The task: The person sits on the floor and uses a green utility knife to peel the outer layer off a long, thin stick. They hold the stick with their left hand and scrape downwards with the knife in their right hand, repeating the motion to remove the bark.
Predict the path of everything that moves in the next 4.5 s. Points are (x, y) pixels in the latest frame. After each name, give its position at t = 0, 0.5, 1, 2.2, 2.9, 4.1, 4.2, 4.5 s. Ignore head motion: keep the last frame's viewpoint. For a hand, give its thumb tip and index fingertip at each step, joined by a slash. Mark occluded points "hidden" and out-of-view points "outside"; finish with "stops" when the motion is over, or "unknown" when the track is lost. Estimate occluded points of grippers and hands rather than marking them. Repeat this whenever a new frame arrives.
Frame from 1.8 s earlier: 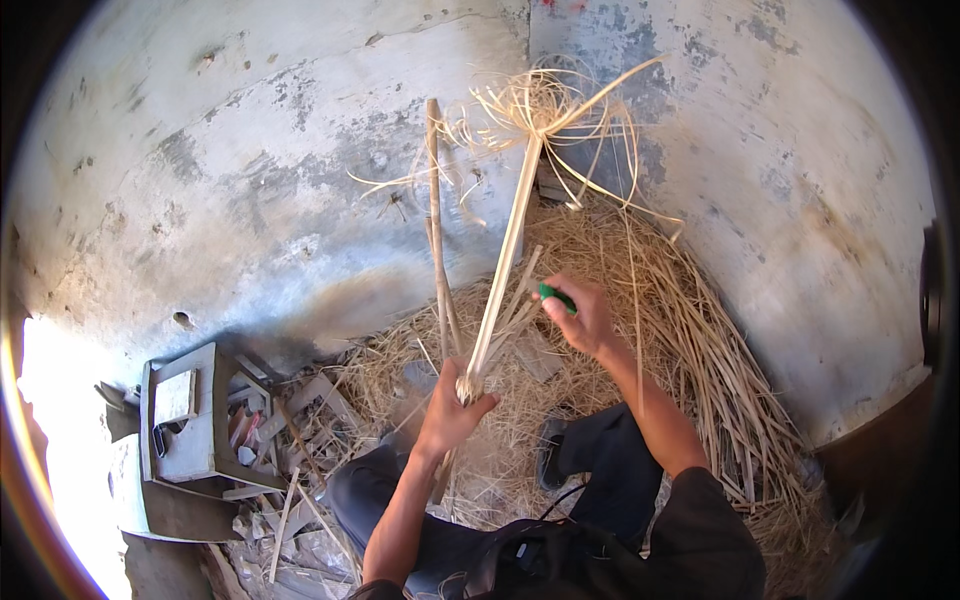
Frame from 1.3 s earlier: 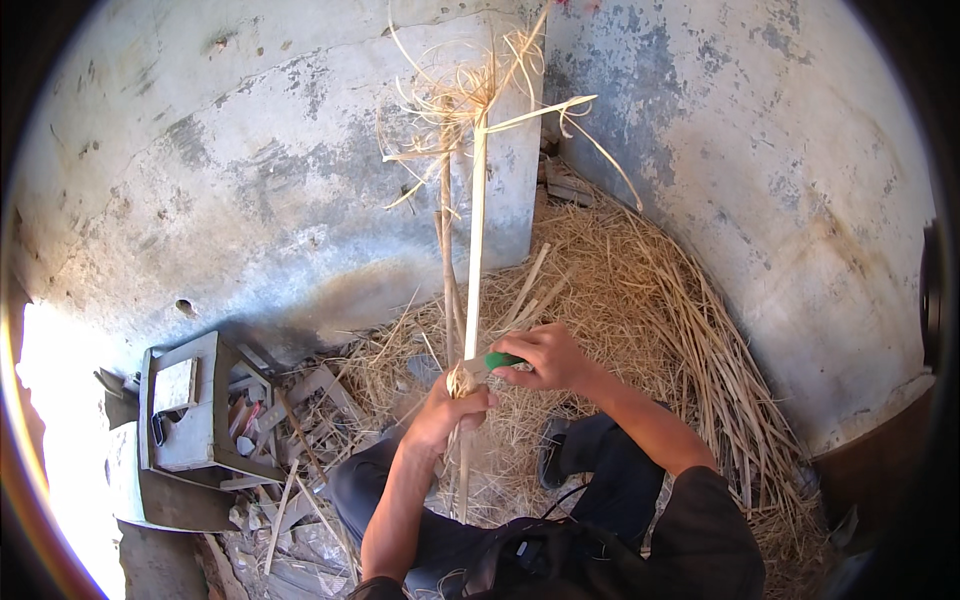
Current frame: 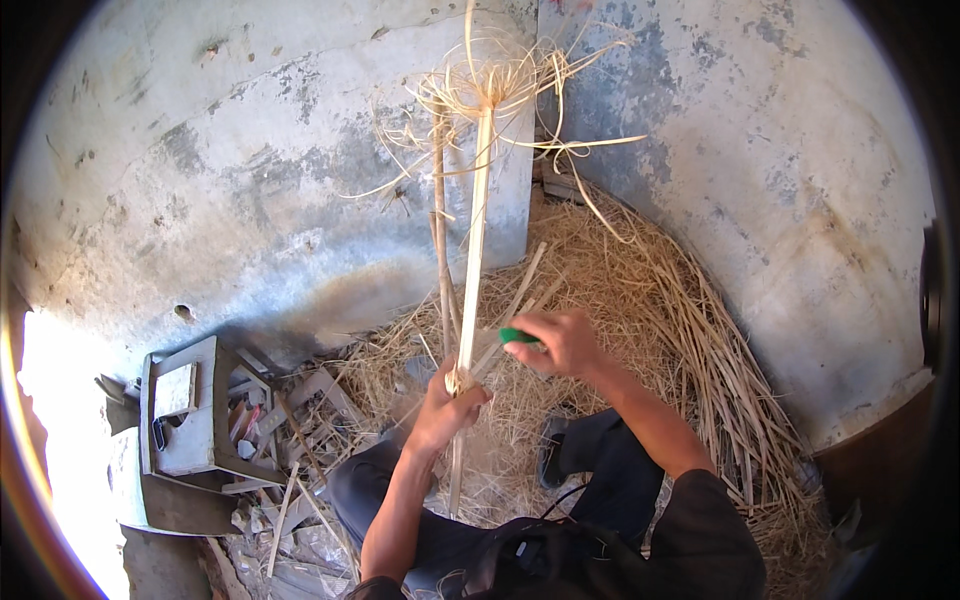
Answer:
long pale stick with curled shavings: (475, 258) (472, 259) (474, 261) (524, 286) (499, 264) (539, 292) (544, 293) (513, 280)
green utility knife: (516, 336) (488, 364) (492, 359) (568, 261) (507, 346) (593, 246) (607, 242) (550, 301)
left hand: (487, 396)/(480, 362) (487, 392)/(480, 365) (489, 394)/(483, 363) (505, 422)/(501, 395) (490, 378)/(492, 379) (506, 399)/(507, 408) (509, 400)/(510, 408) (498, 393)/(493, 401)
right hand: (506, 348)/(512, 331) (484, 377)/(491, 356) (486, 372)/(496, 352) (558, 264)/(561, 265) (504, 357)/(507, 338) (576, 257)/(578, 254) (590, 248)/(589, 246) (543, 307)/(545, 301)

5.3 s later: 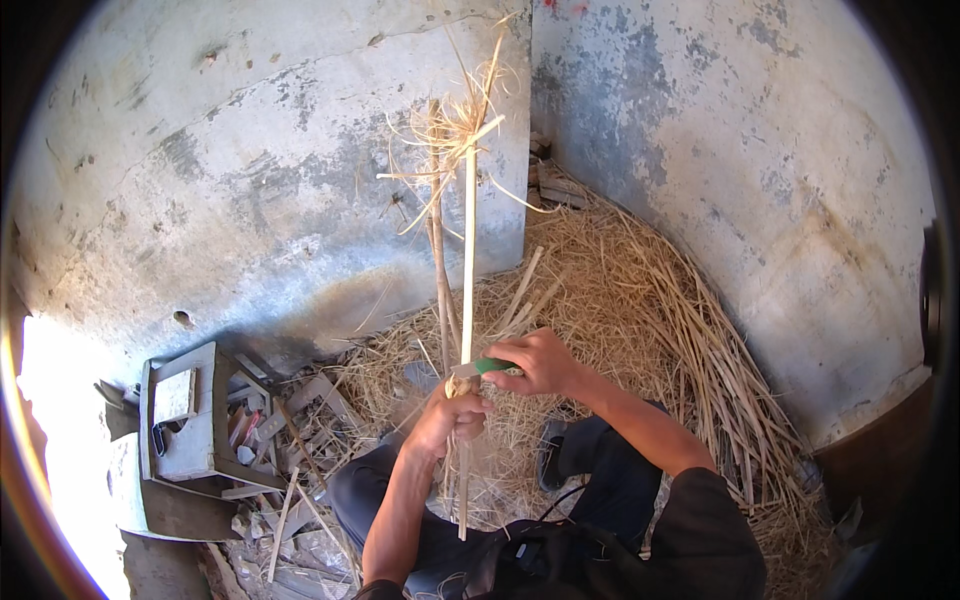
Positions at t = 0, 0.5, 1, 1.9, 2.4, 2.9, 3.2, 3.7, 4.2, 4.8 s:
long pale stick with curled shavings: (468, 277) (472, 277) (490, 277) (513, 288) (523, 272) (468, 267) (473, 264) (477, 263) (480, 271) (454, 275)
green utility knife: (489, 364) (490, 362) (520, 310) (524, 302) (529, 305) (481, 357) (481, 357) (483, 351) (488, 347) (588, 255)
left hand: (487, 404)/(470, 392) (482, 409)/(468, 396) (494, 421)/(484, 402) (506, 387)/(495, 369) (497, 381)/(486, 381) (474, 369)/(472, 369) (471, 370)/(464, 364) (475, 367)/(467, 360) (478, 369)/(474, 363) (463, 375)/(461, 378)
right hand: (485, 378)/(492, 361) (486, 375)/(496, 355) (523, 309)/(522, 302) (497, 317)/(496, 324) (506, 312)/(504, 314) (482, 368)/(483, 350) (481, 369)/(482, 351) (484, 362)/(487, 342) (487, 358)/(487, 337) (573, 259)/(573, 256)

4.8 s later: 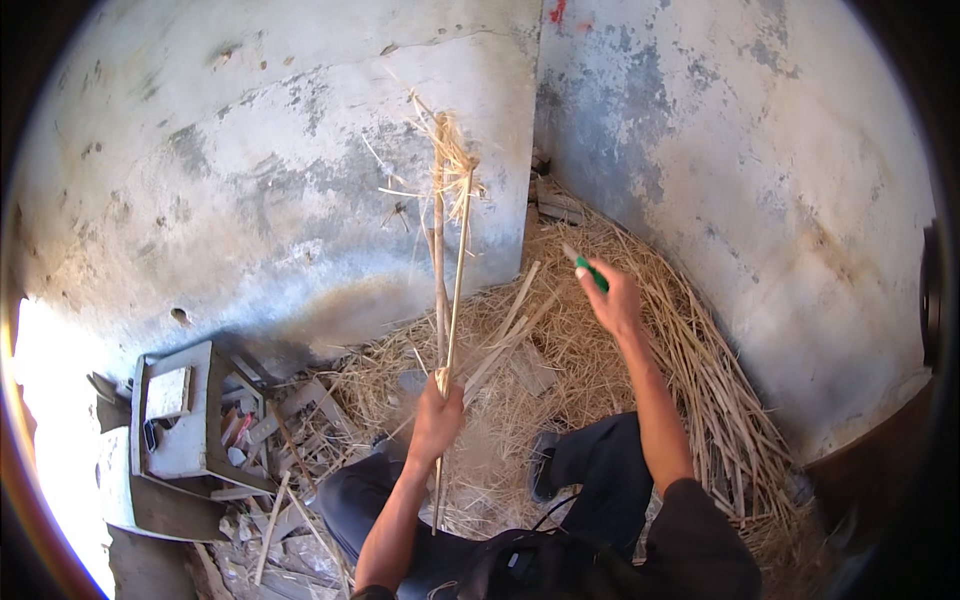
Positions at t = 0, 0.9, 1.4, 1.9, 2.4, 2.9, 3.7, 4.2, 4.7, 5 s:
long pale stick with curled shavings: (458, 285) (476, 272) (492, 279) (493, 265) (502, 271) (511, 266) (533, 293) (562, 317) (555, 298) (577, 354)
green utility knife: (588, 270) (485, 359) (525, 307) (516, 338) (496, 352) (506, 348) (581, 266) (639, 245) (607, 363) (583, 466)
left hand: (463, 384)/(460, 386) (471, 380)/(457, 374) (479, 390)/(464, 388) (480, 378)/(460, 383) (478, 382)/(455, 382) (481, 382)/(463, 385) (492, 397)/(469, 397) (507, 413)/(481, 410) (491, 437)/(454, 431) (517, 493)/(484, 483)
right hand: (573, 274)/(573, 271) (482, 370)/(487, 351) (517, 308)/(523, 298) (509, 348)/(513, 335) (491, 364)/(504, 347) (498, 358)/(514, 339) (573, 268)/(580, 262) (624, 242)/(626, 234) (605, 374)/(594, 360) (567, 476)/(571, 449)

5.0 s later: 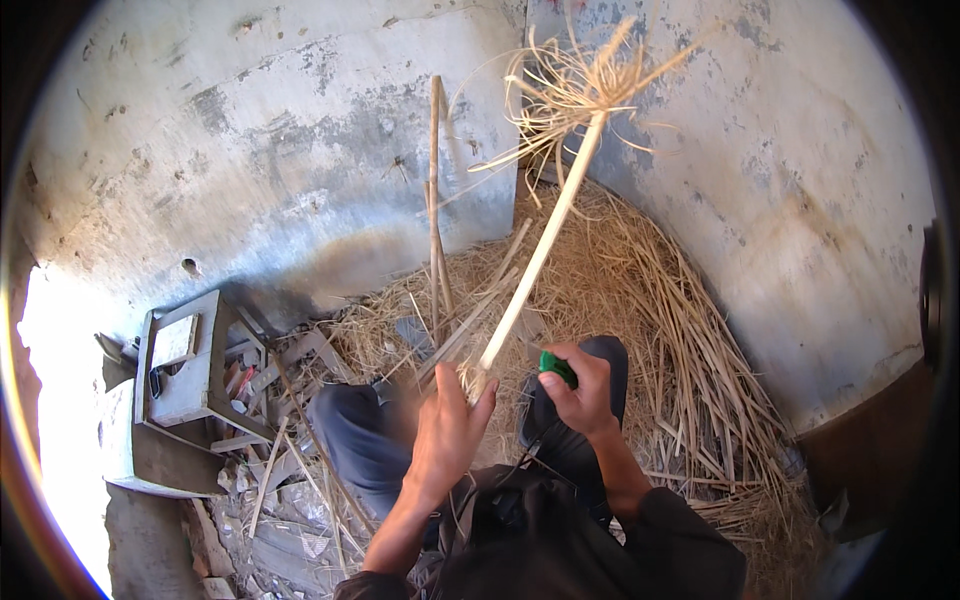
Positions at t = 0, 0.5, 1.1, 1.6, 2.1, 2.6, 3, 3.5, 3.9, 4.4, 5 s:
long pale stick with curled shavings: (542, 252) (557, 256) (543, 248) (532, 246) (519, 253) (540, 235) (538, 239) (539, 242) (533, 251) (521, 276) (517, 329)
green utility knife: (554, 364) (524, 390) (526, 369) (526, 349) (542, 342) (517, 360) (518, 356) (518, 359) (517, 358) (532, 329) (594, 252)
left hand: (491, 387)/(460, 374) (507, 407)/(477, 391) (498, 400)/(473, 382) (482, 407)/(459, 393) (480, 399)/(457, 391) (488, 391)/(458, 370) (495, 396)/(459, 375) (492, 403)/(459, 381) (484, 411)/(453, 387) (474, 422)/(450, 409) (467, 454)/(444, 446)
right hand: (538, 371)/(543, 349) (514, 401)/(521, 371) (518, 381)/(525, 348) (533, 338)/(541, 313) (528, 350)/(533, 329) (508, 370)/(517, 346) (510, 365)/(522, 342) (512, 369)/(524, 343) (515, 363)/(521, 343) (526, 336)/(535, 317) (583, 247)/(583, 243)

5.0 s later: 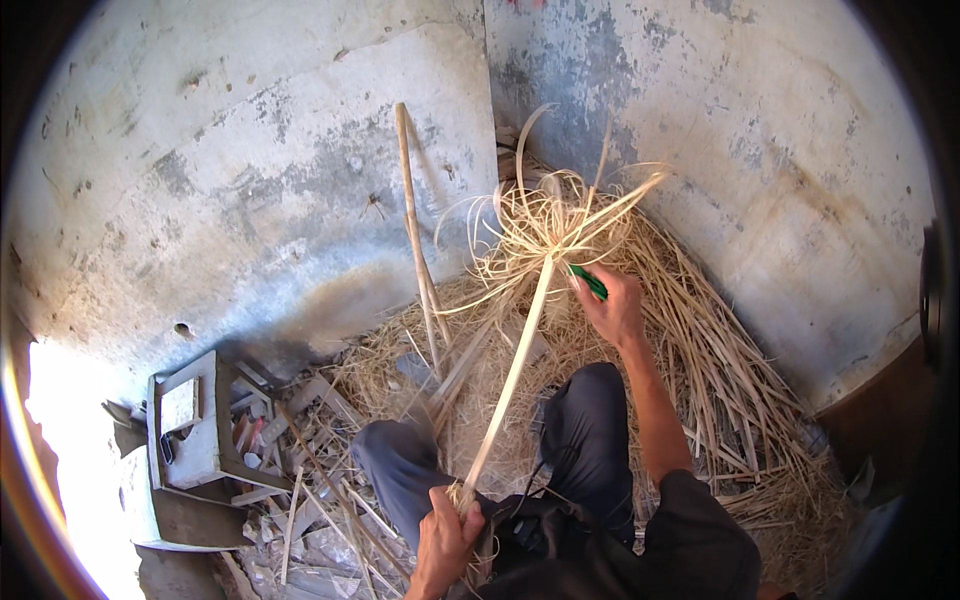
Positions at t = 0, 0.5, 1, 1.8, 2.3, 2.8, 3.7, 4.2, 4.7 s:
long pale stick with curled shavings: (514, 372) (498, 345) (507, 350) (528, 326) (475, 294) (493, 295) (489, 290) (491, 295) (493, 316)
green utility knife: (586, 279) (540, 345) (531, 334) (563, 295) (508, 394) (492, 410) (496, 404) (499, 400) (520, 365)
left hand: (478, 504)/(455, 498) (458, 466)/(464, 476) (452, 458)/(415, 418) (502, 440)/(480, 422) (475, 441)/(480, 432) (480, 444)/(485, 450) (484, 438)/(485, 440) (487, 435)/(491, 444) (484, 443)/(492, 455)
right hand: (573, 276)/(573, 269) (524, 350)/(509, 341) (498, 347)/(502, 351) (521, 308)/(519, 314) (503, 405)/(506, 381) (496, 425)/(491, 396) (501, 415)/(497, 389) (504, 409)/(500, 384) (520, 377)/(520, 355)

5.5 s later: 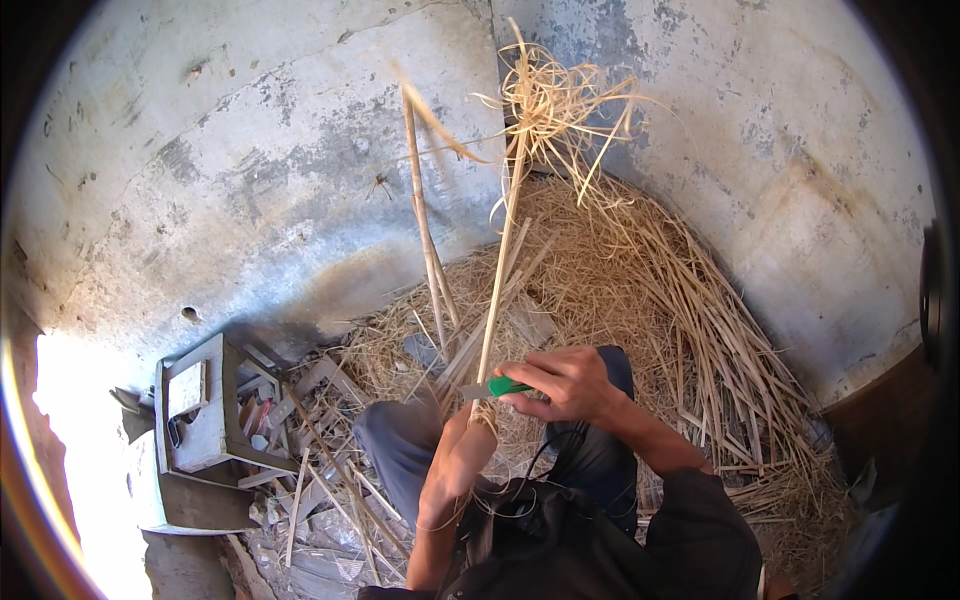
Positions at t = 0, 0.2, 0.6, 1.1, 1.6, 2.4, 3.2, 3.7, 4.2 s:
long pale stick with curled shavings: (498, 285) (498, 290) (503, 321) (502, 352) (516, 363) (503, 294) (507, 284) (513, 269) (514, 267)
green utility knife: (502, 387) (503, 391) (526, 347) (545, 293) (573, 259) (531, 342) (537, 339) (499, 392) (503, 383)
left hand: (488, 421)/(498, 422) (482, 433)/(504, 419) (478, 455)/(483, 458) (476, 479)/(474, 485) (481, 480)/(480, 499) (483, 421)/(471, 415) (489, 413)/(462, 408) (491, 405)/(463, 397) (491, 407)/(466, 396)
right hand: (507, 398)/(505, 373) (506, 400)/(505, 374) (519, 359)/(523, 336) (538, 304)/(542, 283) (560, 266)/(568, 255) (523, 352)/(525, 334) (526, 353)/(534, 333) (497, 401)/(503, 380) (500, 394)/(507, 370)

